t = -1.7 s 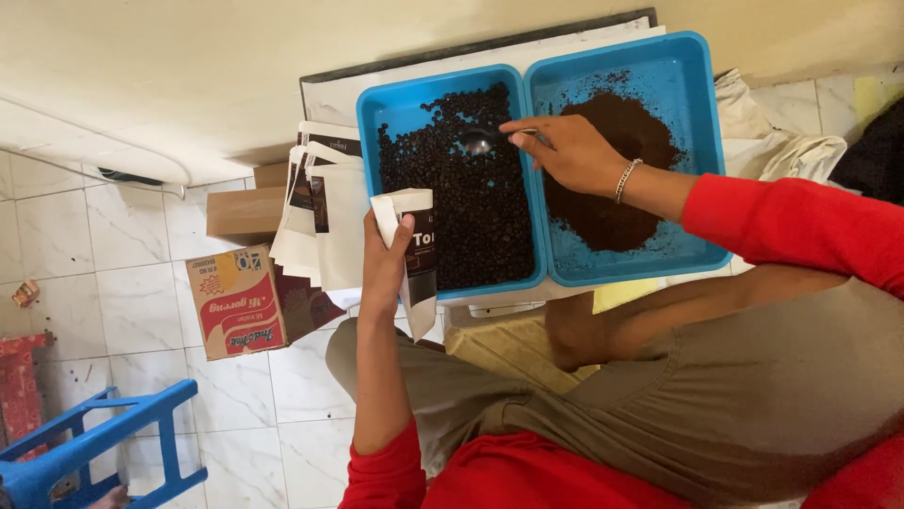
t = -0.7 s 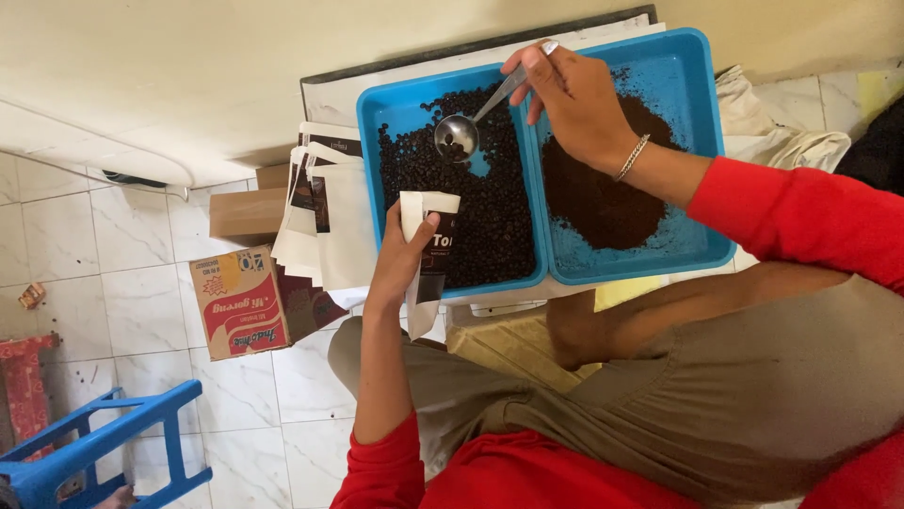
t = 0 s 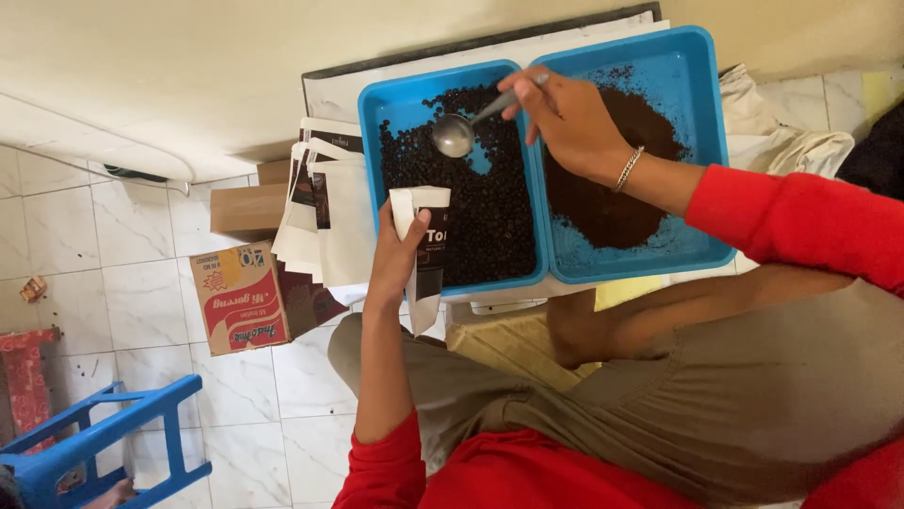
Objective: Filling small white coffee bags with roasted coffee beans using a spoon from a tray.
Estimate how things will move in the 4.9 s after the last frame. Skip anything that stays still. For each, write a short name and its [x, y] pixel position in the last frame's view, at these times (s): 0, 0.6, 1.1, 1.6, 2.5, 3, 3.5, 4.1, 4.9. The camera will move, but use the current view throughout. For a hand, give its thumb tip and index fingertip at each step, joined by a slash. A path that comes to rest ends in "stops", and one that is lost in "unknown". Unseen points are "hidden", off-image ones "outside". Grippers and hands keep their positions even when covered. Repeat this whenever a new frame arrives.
white coffee bag with dark label: [425, 253] [388, 257] [368, 255] [390, 265] [440, 237] [412, 253] [413, 264] [432, 246] [424, 256]
metal measuring spoon: [477, 119] [483, 124] [477, 140] [486, 140] [466, 151] [487, 138] [490, 148] [462, 161] [495, 163]
left hand: [424, 211]/[401, 193] [375, 212]/[338, 207] [347, 217]/[283, 207] [393, 237]/[352, 201] [449, 194]/[414, 177] [407, 205]/[372, 199] [405, 222]/[380, 208] [436, 206]/[406, 184] [426, 206]/[386, 194]
right hand: [523, 81]/[502, 93] [505, 111]/[494, 108] [493, 132]/[482, 132] [520, 97]/[507, 113] [500, 104]/[484, 116] [511, 130]/[499, 125] [522, 107]/[513, 121] [494, 111]/[480, 127] [522, 131]/[513, 136]

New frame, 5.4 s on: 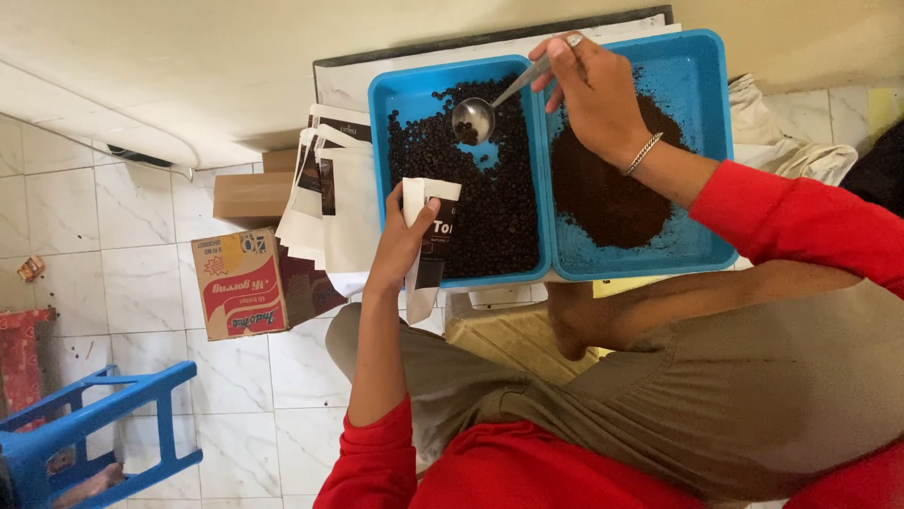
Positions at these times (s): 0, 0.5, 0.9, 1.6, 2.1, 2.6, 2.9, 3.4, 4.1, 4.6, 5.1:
metal measuring spoon: [499, 100] [468, 122] [504, 130] [505, 119] [473, 147] [511, 141] [500, 163] [504, 133] [502, 130] [502, 128] [503, 136]
right hand: [555, 47]/[533, 65] [511, 93]/[490, 98] [526, 122]/[513, 117] [551, 69]/[533, 89] [507, 101]/[490, 119] [534, 123]/[521, 121] [524, 134]/[514, 139] [537, 101]/[523, 110] [539, 97]/[522, 109] [542, 93]/[524, 106] [534, 118]/[521, 121]

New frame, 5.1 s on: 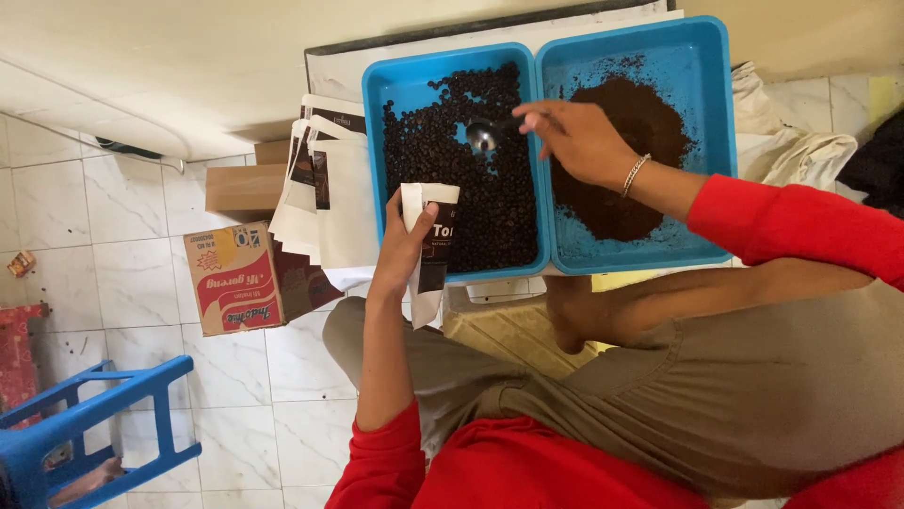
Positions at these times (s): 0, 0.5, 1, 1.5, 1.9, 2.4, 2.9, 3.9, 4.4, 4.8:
white coffee bag with dark label: [432, 249] [432, 249] [434, 244] [430, 250] [429, 251] [430, 248] [431, 224] [413, 239] [421, 242] [432, 225]
metal measuring spoon: [500, 129] [498, 124] [465, 160] [497, 120] [494, 151] [498, 122] [467, 141] [497, 148] [491, 102] [468, 141]
left hand: [435, 200]/[402, 186] [431, 205]/[403, 187] [435, 202]/[408, 181] [429, 206]/[402, 187] [435, 202]/[397, 188] [429, 204]/[405, 186] [441, 179]/[403, 161] [411, 190]/[373, 175] [427, 198]/[395, 175] [447, 175]/[402, 157]
right hand: [532, 110]/[518, 113] [541, 77]/[521, 94] [490, 120]/[472, 134] [522, 111]/[508, 109] [519, 126]/[507, 130] [543, 75]/[526, 93] [506, 102]/[484, 113] [519, 128]/[508, 130] [544, 49]/[524, 70] [502, 103]/[480, 115]

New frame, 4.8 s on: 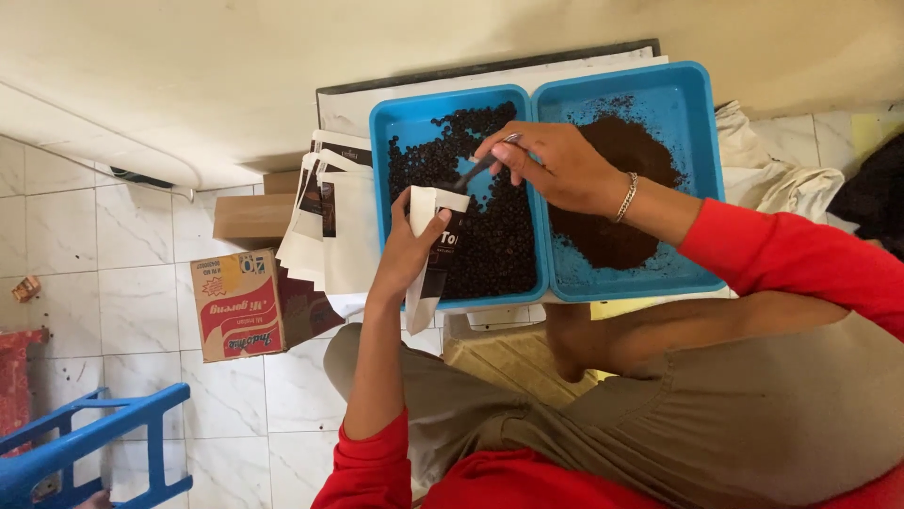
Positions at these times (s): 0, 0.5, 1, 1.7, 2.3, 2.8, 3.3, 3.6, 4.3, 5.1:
white coffee bag with dark label: [436, 252] [420, 261] [414, 267] [440, 254] [420, 256] [417, 269] [432, 257] [433, 254] [422, 267] [439, 258]
metal measuring spoon: [472, 174] [508, 158] [513, 178] [504, 120] [503, 157] [498, 180] [493, 128] [478, 148] [503, 185] [479, 156]
left hand: [452, 205]/[408, 188] [423, 214]/[380, 196] [416, 221]/[374, 203] [454, 214]/[417, 189] [432, 205]/[389, 188] [426, 220]/[384, 205] [444, 219]/[407, 194] [451, 207]/[406, 186] [430, 220]/[390, 204] [455, 215]/[415, 195]
right hand: [503, 139]/[483, 150] [525, 150]/[513, 149] [531, 146]/[525, 153] [549, 86]/[528, 101] [524, 142]/[509, 141] [529, 147]/[517, 155] [541, 97]/[519, 107] [532, 113]/[508, 119] [524, 162]/[514, 165] [523, 124]/[504, 134]

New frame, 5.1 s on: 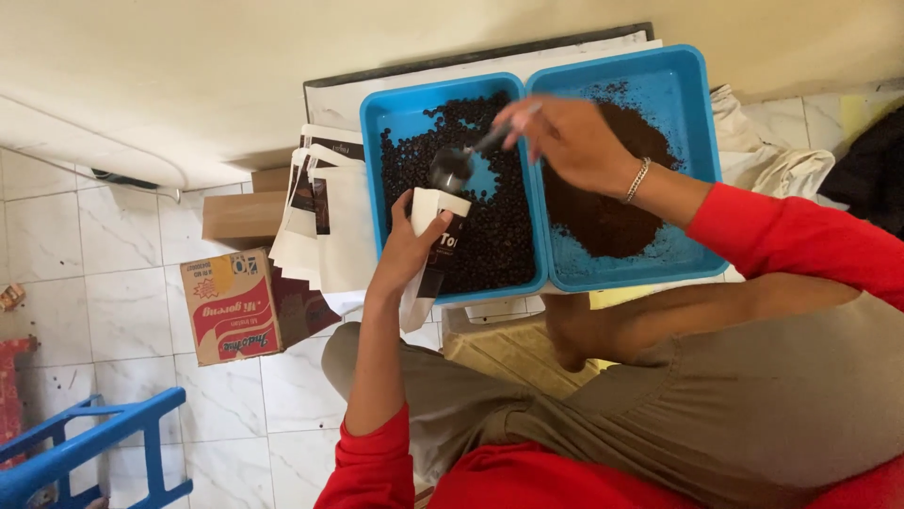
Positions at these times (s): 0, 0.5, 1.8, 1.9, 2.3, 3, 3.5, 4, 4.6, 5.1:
white coffee bag with dark label: [436, 253] [427, 261] [431, 260] [426, 264] [428, 273] [435, 255] [429, 264] [425, 272] [434, 263] [431, 267]
metal measuring spoon: [475, 147] [498, 152] [484, 138] [490, 145] [486, 178] [472, 150] [497, 149] [495, 172] [470, 180] [505, 162]
left hand: [452, 209]/[409, 190] [439, 210]/[395, 195] [441, 211]/[398, 197] [435, 214]/[393, 202] [432, 223]/[392, 211] [444, 214]/[407, 194] [442, 212]/[397, 201] [436, 223]/[393, 210] [452, 216]/[403, 197] [445, 215]/[397, 203]
right hand: [520, 113]/[500, 124] [525, 134]/[511, 133] [519, 118]/[501, 117] [520, 137]/[503, 132] [518, 158]/[503, 155] [522, 111]/[503, 124] [523, 137]/[509, 134] [530, 137]/[518, 144] [511, 139]/[489, 148] [523, 142]/[509, 144]

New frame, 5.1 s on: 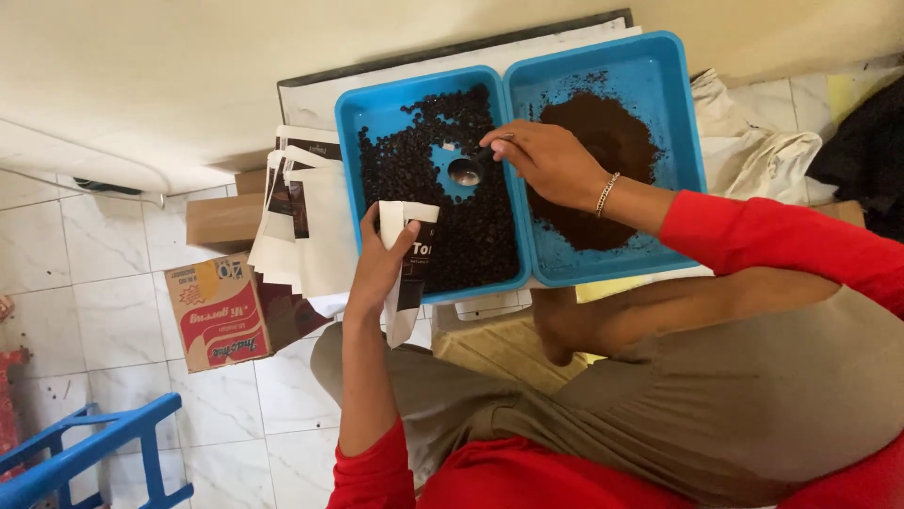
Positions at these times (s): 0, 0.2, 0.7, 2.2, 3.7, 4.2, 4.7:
metal measuring spoon: [482, 157] [480, 177] [474, 148] [475, 180] [478, 183] [474, 125] [472, 144]
right hand: [499, 137]/[486, 138] [495, 153]/[488, 156] [508, 105]/[494, 116] [498, 146]/[488, 152] [495, 151]/[487, 156] [516, 86]/[497, 101] [497, 129]/[482, 128]

